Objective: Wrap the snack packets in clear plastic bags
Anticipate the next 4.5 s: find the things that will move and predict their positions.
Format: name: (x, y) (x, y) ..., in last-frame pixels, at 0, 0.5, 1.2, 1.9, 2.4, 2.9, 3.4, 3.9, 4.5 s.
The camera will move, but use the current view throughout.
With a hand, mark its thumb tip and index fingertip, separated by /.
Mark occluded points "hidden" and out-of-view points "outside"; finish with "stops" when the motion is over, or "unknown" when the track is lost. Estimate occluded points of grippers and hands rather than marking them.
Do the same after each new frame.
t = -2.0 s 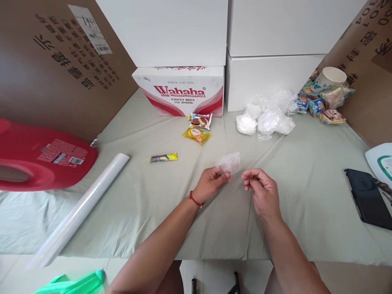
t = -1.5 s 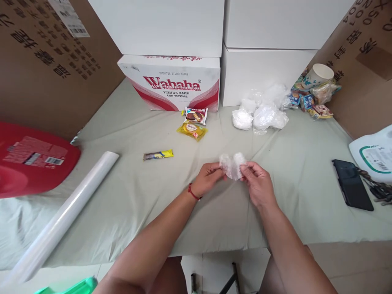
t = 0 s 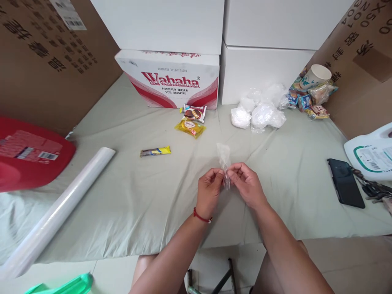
clear plastic wrap sheet: (224, 161) (226, 165) (222, 157) (220, 160) (224, 179) (227, 169) (220, 163) (197, 164) (203, 171)
left hand: (227, 170)/(227, 178) (210, 164)/(209, 172) (203, 161)/(206, 169) (198, 158)/(205, 162) (212, 168)/(218, 172) (199, 161)/(199, 173) (182, 157)/(178, 155) (206, 170)/(214, 183) (212, 176)/(209, 185)
right hand: (230, 171)/(229, 172) (241, 163)/(242, 165) (246, 161)/(246, 164) (246, 166)/(246, 167) (234, 167)/(235, 164) (258, 157)/(259, 160) (259, 160)/(262, 160) (212, 201)/(200, 205) (218, 173)/(221, 172)

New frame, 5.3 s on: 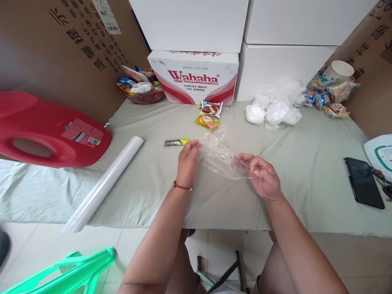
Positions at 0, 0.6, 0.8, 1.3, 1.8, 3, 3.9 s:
clear plastic wrap sheet: (219, 155) (234, 159) (225, 159) (217, 162) (224, 164) (221, 168) (222, 177)
left hand: (201, 150)/(201, 142) (205, 141)/(205, 153) (206, 145)/(207, 156) (173, 150)/(176, 160) (204, 177)/(211, 181) (205, 162)/(206, 151) (198, 167)/(197, 155)
right hand: (252, 171)/(254, 174) (267, 159)/(270, 153) (230, 152)/(239, 138) (237, 138)/(242, 145) (229, 151)/(239, 154) (212, 204)/(190, 194) (158, 104)/(150, 87)

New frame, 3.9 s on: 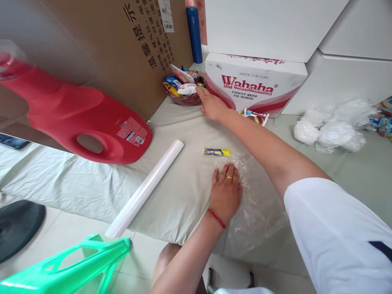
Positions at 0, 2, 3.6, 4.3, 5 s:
translucent pink plastic basket: (186, 96) (325, 61) hidden outside outside
left hand: (240, 183)/(238, 168) (243, 178)/(242, 165) (248, 176)/(244, 164) (249, 176)/(244, 164) (252, 179)/(252, 166)
right hand: (204, 108)/(200, 90) (357, 100)/(361, 106) unknown

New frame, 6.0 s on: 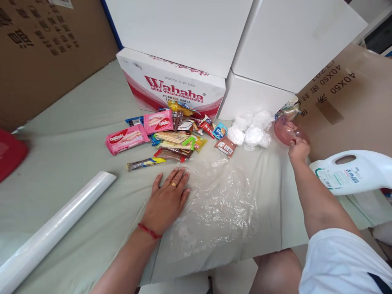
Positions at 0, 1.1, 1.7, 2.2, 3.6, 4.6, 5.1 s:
clear plastic wrap sheet: (211, 208) (211, 208) (211, 208) (207, 208) (198, 226) stops
translucent pink plastic basket: (290, 132) (290, 108) stops
green-edged cracker packet: (175, 140) (175, 140) (175, 140) (175, 140) (180, 144) (207, 199) (209, 194)
left hand: (187, 189)/(191, 175) (188, 189)/(191, 175) (182, 183)/(188, 169) (177, 176)/(184, 166) (196, 188)/(194, 173) (184, 181)/(190, 169) (185, 183)/(192, 169)
right hand: (294, 140)/(295, 137) (285, 131)/(282, 127) (223, 199)/(213, 184) (163, 267)/(152, 238) (196, 147)/(189, 141) (218, 191)/(215, 185) (211, 202)/(207, 186)

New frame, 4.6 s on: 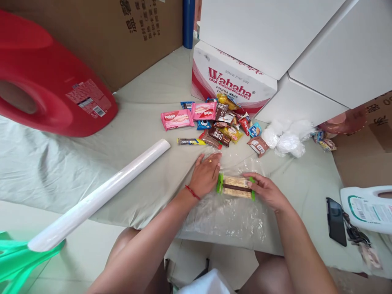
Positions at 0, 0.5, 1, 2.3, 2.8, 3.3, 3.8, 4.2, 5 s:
clear plastic wrap sheet: (233, 206) (233, 206) (233, 206) (240, 178) (234, 175) (237, 175) (238, 174) (240, 175) (229, 178)
green-edged cracker packet: (236, 186) (239, 182) (237, 181) (236, 184) (233, 182) (233, 182) (236, 184) (237, 182) (229, 179)
left hand: (219, 165)/(224, 157) (220, 167)/(225, 157) (213, 170)/(224, 157) (229, 174)/(231, 178) (217, 171)/(215, 170) (221, 171)/(226, 168) (230, 178)/(234, 178) (228, 178)/(236, 176) (217, 167)/(223, 165)
right hand: (249, 183)/(244, 177) (239, 190)/(238, 175) (235, 191)/(235, 174) (246, 172)/(244, 174) (242, 173)/(242, 175) (242, 172)/(244, 176) (269, 191)/(267, 188) (246, 161)/(247, 156) (234, 190)/(224, 179)

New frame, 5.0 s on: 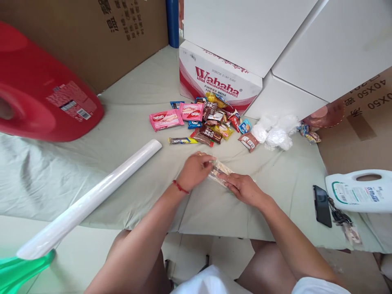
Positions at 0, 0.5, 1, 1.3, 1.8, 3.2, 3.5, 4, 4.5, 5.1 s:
clear plastic wrap sheet: (220, 172) (215, 171) (214, 171) (219, 175) (217, 175) (229, 181) (237, 181) (232, 169) (236, 173) (300, 164)
green-edged cracker packet: (221, 174) (219, 173) (217, 172) (221, 176) (218, 176) (226, 180) (231, 176) (232, 169) (236, 173) (300, 164)
left hand: (209, 163)/(215, 161) (203, 161)/(209, 158) (212, 158)/(201, 156) (212, 164)/(210, 164) (209, 163)/(208, 163) (222, 177)/(213, 173) (225, 179)/(216, 172) (235, 197)/(240, 199) (235, 174)/(231, 169) (230, 181)/(233, 181)
right hand: (227, 184)/(217, 174) (229, 184)/(216, 178) (228, 185)/(216, 181) (233, 201)/(222, 197) (223, 177)/(214, 168) (242, 187)/(242, 179) (245, 189)/(247, 193) (245, 179)/(231, 174) (238, 181)/(236, 168) (298, 162)/(304, 165)

